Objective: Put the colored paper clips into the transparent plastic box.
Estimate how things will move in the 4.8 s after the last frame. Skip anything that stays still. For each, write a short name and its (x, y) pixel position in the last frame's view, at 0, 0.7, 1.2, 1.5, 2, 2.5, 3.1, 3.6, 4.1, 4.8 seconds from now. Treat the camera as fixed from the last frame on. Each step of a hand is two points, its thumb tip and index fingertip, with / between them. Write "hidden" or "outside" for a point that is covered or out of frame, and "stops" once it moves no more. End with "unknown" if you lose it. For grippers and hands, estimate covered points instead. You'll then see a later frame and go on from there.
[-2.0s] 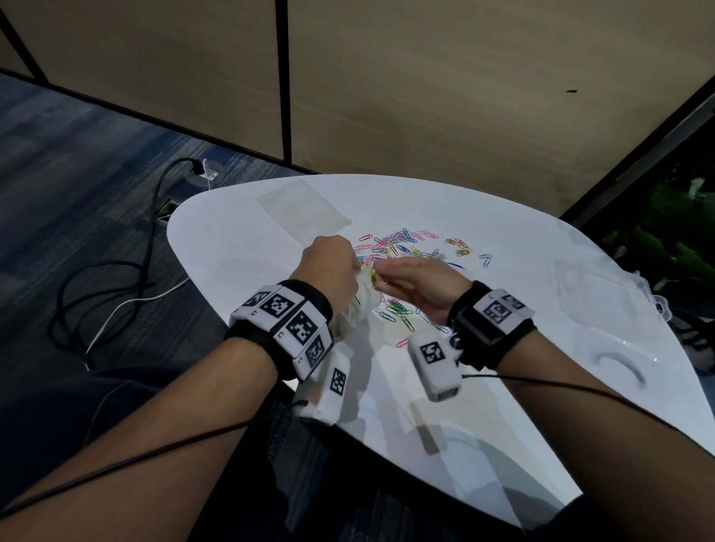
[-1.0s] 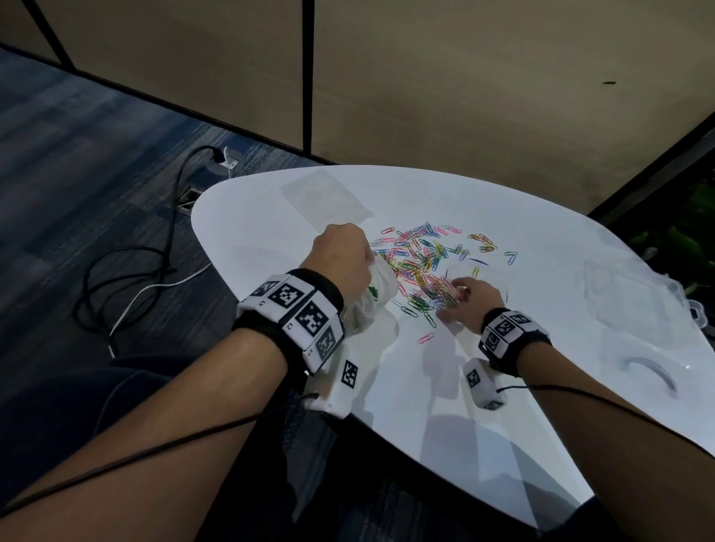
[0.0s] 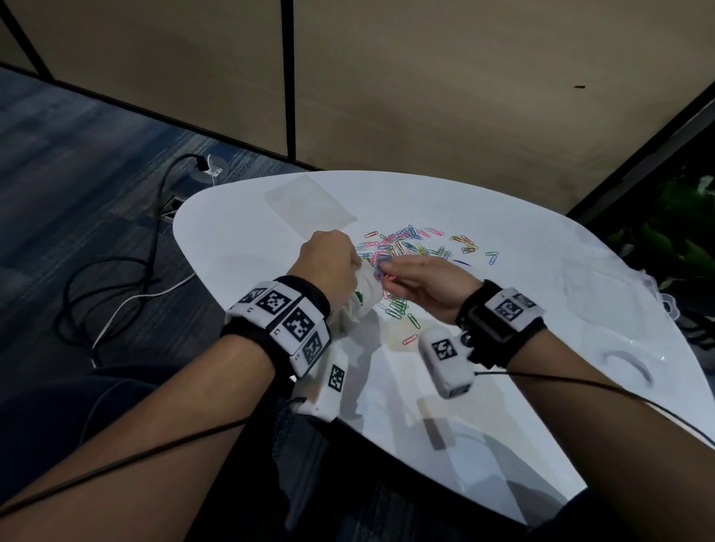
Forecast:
small clear plastic bag: (360, 297) (356, 297) (335, 295) (340, 295) (345, 297) (340, 305) (335, 307) (315, 293) (305, 286) (326, 292)
colored paper clips: (402, 263) (397, 260) (397, 260) (393, 257) (393, 258) (398, 249) (396, 254) (396, 254) (401, 242) (386, 266)
left hand: (346, 265)/(361, 266) (342, 265)/(356, 266) (317, 261)/(332, 266) (323, 261)/(337, 266) (330, 262)/(345, 267) (336, 266)/(348, 269) (332, 264)/(345, 266) (298, 263)/(314, 260) (286, 256)/(301, 255) (308, 255)/(327, 259)
right hand: (383, 266)/(377, 266) (391, 278)/(378, 274) (389, 297)/(405, 268) (400, 282)/(391, 276) (419, 248)/(415, 248) (351, 286)/(345, 279) (364, 286)/(340, 282) (386, 317)/(397, 303) (360, 264)/(350, 255) (375, 249)/(376, 243)

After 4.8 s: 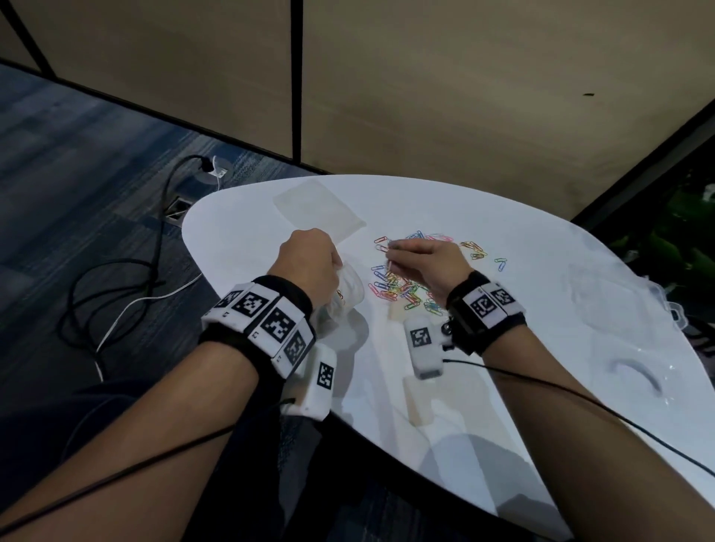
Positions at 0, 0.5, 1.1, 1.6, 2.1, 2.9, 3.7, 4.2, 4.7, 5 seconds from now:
colored paper clips: (402, 274) (431, 260) (397, 280) (423, 257) (419, 265) (430, 259) (426, 262) (426, 262) (424, 265) (430, 270)
left hand: (324, 263)/(342, 266) (334, 261)/(348, 263) (321, 256)/(337, 261) (329, 256)/(344, 262) (337, 257)/(354, 260) (342, 262)/(357, 264) (335, 262)/(347, 268) (325, 262)/(341, 267) (336, 266)/(350, 269) (341, 263)/(356, 267)
right hand: (390, 256)/(390, 250) (351, 276)/(350, 267) (407, 256)/(386, 251) (390, 285)/(390, 292) (411, 253)/(411, 248) (360, 282)/(353, 287) (358, 299)/(340, 303) (387, 318)/(372, 298) (442, 294)/(433, 298) (439, 287)/(441, 279)

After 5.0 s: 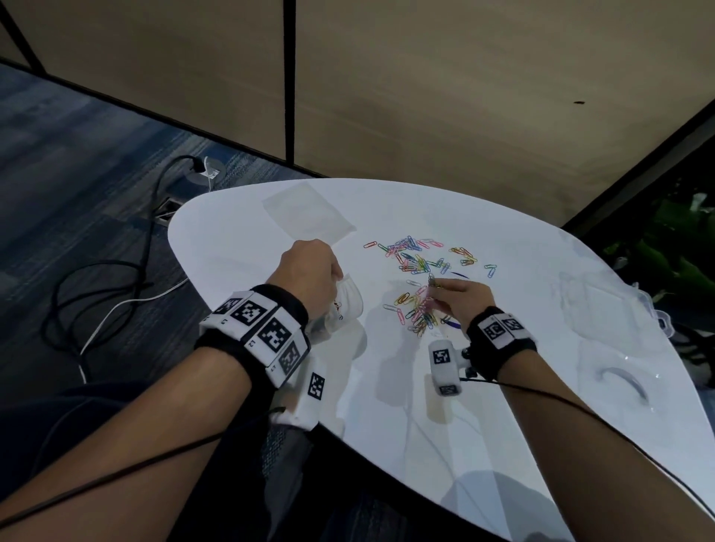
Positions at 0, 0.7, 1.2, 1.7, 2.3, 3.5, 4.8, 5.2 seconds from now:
small clear plastic bag: (340, 308) (332, 318) (333, 318) (337, 305) (343, 307) (381, 311) (378, 305) (360, 311)
colored paper clips: (418, 277) (412, 265) (410, 269) (410, 269) (409, 267) (417, 263) (416, 262) (409, 251)
left hand: (326, 270)/(341, 274) (328, 265)/(342, 269) (328, 274)/(341, 274) (317, 264)/(332, 264) (328, 274)/(329, 276) (375, 270)/(382, 280) (372, 266)/(376, 274) (370, 266)/(375, 276)
right hand: (427, 293)/(429, 286) (346, 297)/(343, 285) (355, 307)/(334, 303) (408, 328)/(437, 304) (422, 294)/(418, 297) (430, 266)/(423, 267) (435, 260)/(428, 257) (382, 288)/(374, 278)

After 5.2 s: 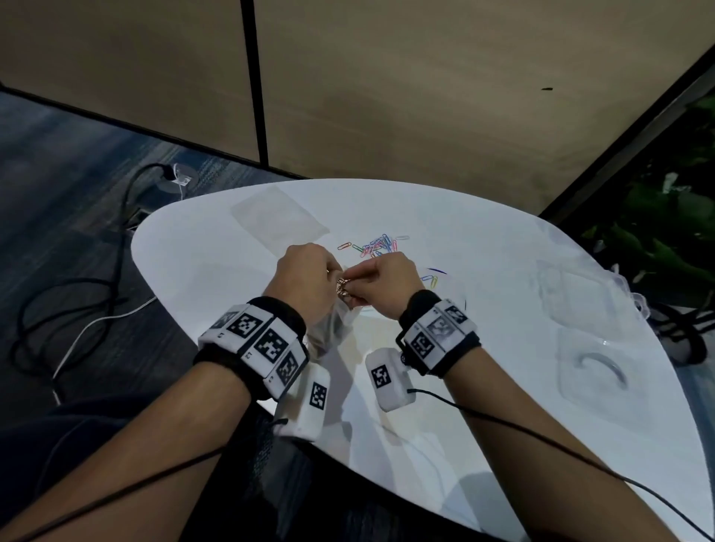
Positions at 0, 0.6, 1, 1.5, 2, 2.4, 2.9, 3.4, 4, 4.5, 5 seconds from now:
small clear plastic bag: (330, 318) (326, 319) (307, 301) (314, 306) (321, 310) (315, 314) (302, 321) (301, 306) (310, 307) (316, 308) (305, 320)
colored paper clips: (378, 253) (373, 249) (385, 267) (367, 285) (376, 284) (400, 274) (392, 271) (396, 272) (379, 285) (379, 297) (388, 270)
left hand: (338, 271)/(344, 280) (327, 267)/(335, 272) (293, 263)/(303, 269) (300, 264)/(312, 270) (308, 270)/(320, 276) (307, 267)/(316, 274) (298, 268)/(308, 278) (286, 268)/(295, 274) (294, 270)/(305, 278) stops
right hand: (352, 292)/(344, 282) (352, 296)/(338, 291) (389, 242)/(402, 251) (355, 275)/(349, 252) (381, 258)/(380, 251) (326, 291)/(321, 282) (316, 300)/(304, 290) (339, 297)/(336, 276) (382, 292)/(380, 290) (376, 271)/(374, 265) (323, 300)/(310, 295)

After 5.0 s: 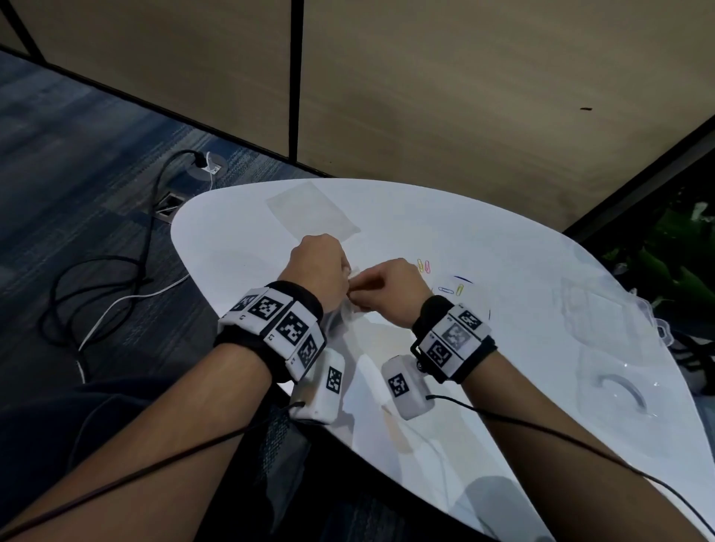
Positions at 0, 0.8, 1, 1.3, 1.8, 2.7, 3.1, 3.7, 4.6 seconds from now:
small clear plastic bag: (342, 315) (344, 302) (347, 303) (348, 305) (353, 303) (345, 309) (352, 302) (352, 302) (358, 308)
colored paper clips: (427, 274) (396, 298) (395, 303) (393, 309) (413, 313) (439, 313) (439, 313) (433, 326) (424, 346)
right hand: (360, 297)/(347, 291) (397, 270)/(405, 257) (388, 308)/(387, 279) (401, 308)/(396, 309) (416, 261)/(411, 259) (368, 301)/(347, 309) (402, 281)/(373, 281) (408, 347)/(401, 322) (378, 292)/(376, 288)

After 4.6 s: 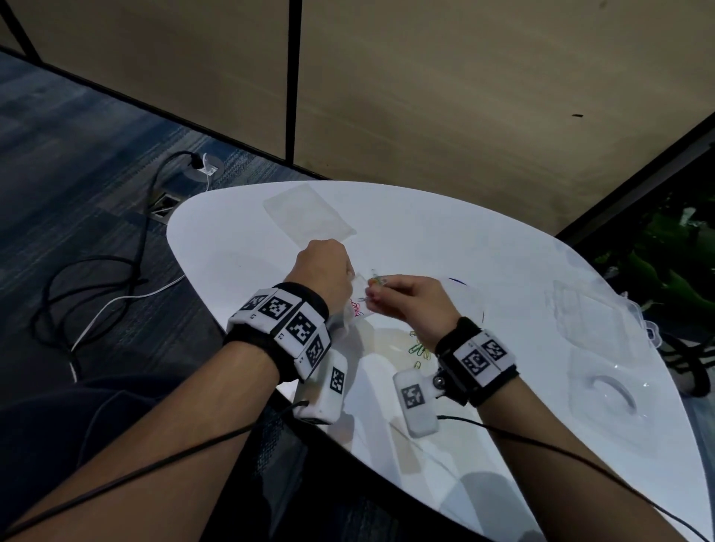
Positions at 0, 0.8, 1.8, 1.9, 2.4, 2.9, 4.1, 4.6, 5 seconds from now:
small clear plastic bag: (353, 308) (352, 307) (355, 308) (354, 310) (356, 310) (354, 309) (356, 317) (367, 326) (404, 349)
colored paper clips: (418, 346) (422, 345) (395, 373) (406, 389) (369, 306) (351, 311) (355, 321) (365, 330) (407, 349)
left hand: (340, 271)/(351, 277) (335, 270)/(343, 273) (339, 274)/(347, 281) (339, 276)/(348, 283) (347, 274)/(354, 282) (339, 273)/(347, 278) (347, 284)/(354, 289) (359, 288)/(367, 297) (398, 305)/(404, 318)
right hand: (373, 293)/(371, 288) (443, 316)/(436, 307) (399, 377)/(394, 375) (402, 352)/(400, 354) (369, 295)/(368, 289) (389, 296)/(367, 293) (424, 406)/(416, 404) (426, 414)/(419, 408) (407, 333)/(408, 331)

